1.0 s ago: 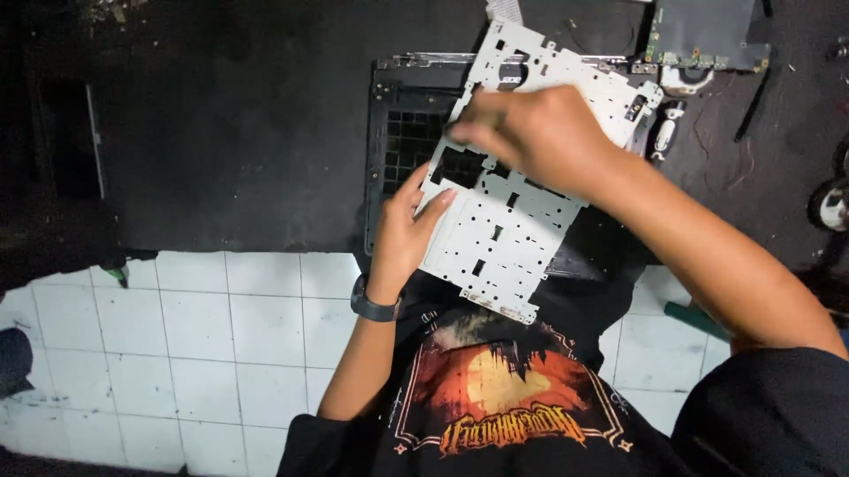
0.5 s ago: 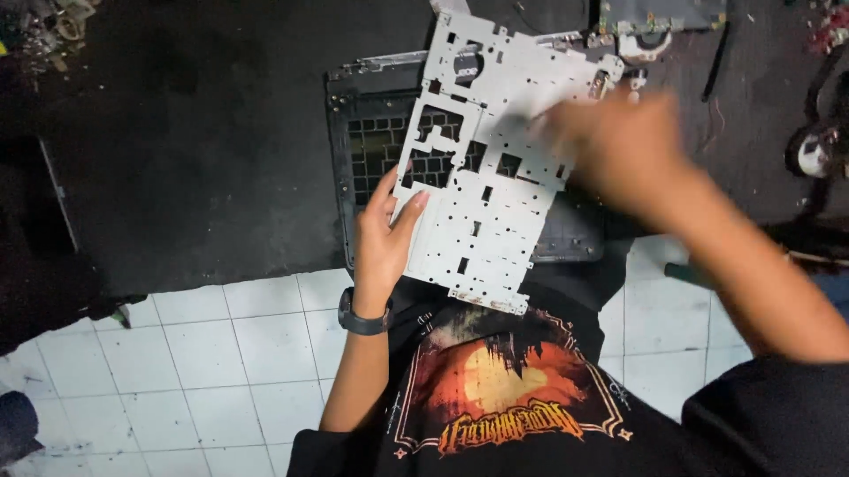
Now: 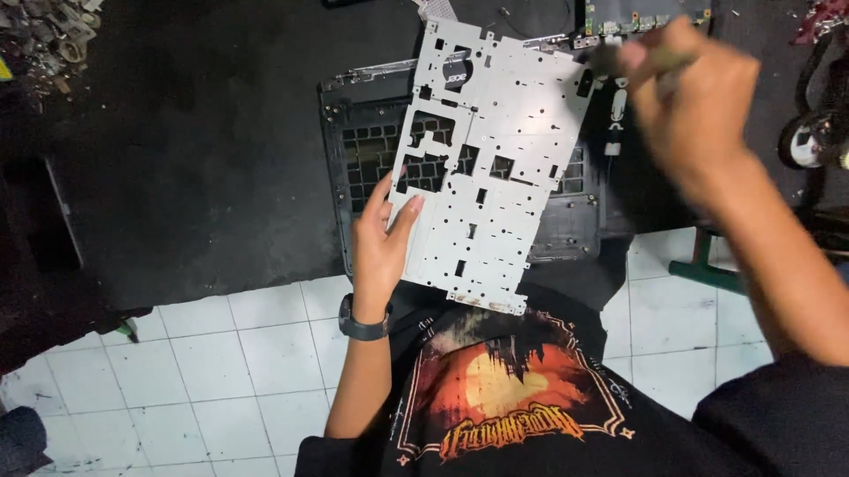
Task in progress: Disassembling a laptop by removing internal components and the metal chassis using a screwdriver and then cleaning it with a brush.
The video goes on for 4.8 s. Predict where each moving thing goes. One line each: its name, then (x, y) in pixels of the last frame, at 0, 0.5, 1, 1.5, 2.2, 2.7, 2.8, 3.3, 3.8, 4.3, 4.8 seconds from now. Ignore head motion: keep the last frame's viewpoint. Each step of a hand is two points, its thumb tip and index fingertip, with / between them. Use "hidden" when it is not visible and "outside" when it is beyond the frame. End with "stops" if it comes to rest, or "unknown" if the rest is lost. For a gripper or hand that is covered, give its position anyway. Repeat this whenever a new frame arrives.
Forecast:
wooden-handled paintbrush: (647, 61) hidden hidden hidden (415, 217) (426, 210) (428, 208) (439, 201) (512, 147) (591, 88) hidden
left hand: (413, 204)/(398, 172) (412, 201)/(396, 170) (411, 204)/(395, 171) (410, 206)/(394, 173) (428, 224)/(395, 171) stops
right hand: (598, 89)/(618, 105) (525, 241)/(534, 242) (454, 258)/(474, 255) (473, 152)/(493, 157) (426, 203)/(432, 195) (445, 25)/(455, 38) (457, 60)/(456, 71) (467, 182)/(482, 181) (506, 205)/(512, 200) (589, 117)/(586, 121) (547, 170)/(571, 194)

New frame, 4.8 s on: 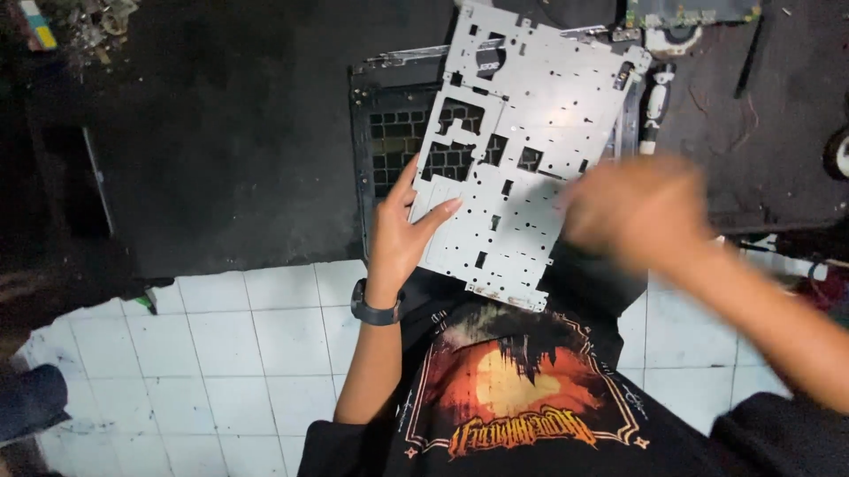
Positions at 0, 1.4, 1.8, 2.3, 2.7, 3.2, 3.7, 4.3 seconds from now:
silver perforated metal chassis plate: (513, 148) (512, 150) (514, 148) (497, 160) (486, 145) (520, 189) (546, 133) (499, 136)
wooden-handled paintbrush: hidden hidden hidden (736, 231) (740, 203) (720, 190) (744, 197) (733, 126)
left hand: (453, 204)/(412, 153) (436, 193)/(416, 156) (436, 191)/(417, 155) (397, 226)/(379, 175) (308, 280)/(313, 262) (441, 257)/(486, 277) (374, 244)/(401, 149) (382, 178)/(454, 129)

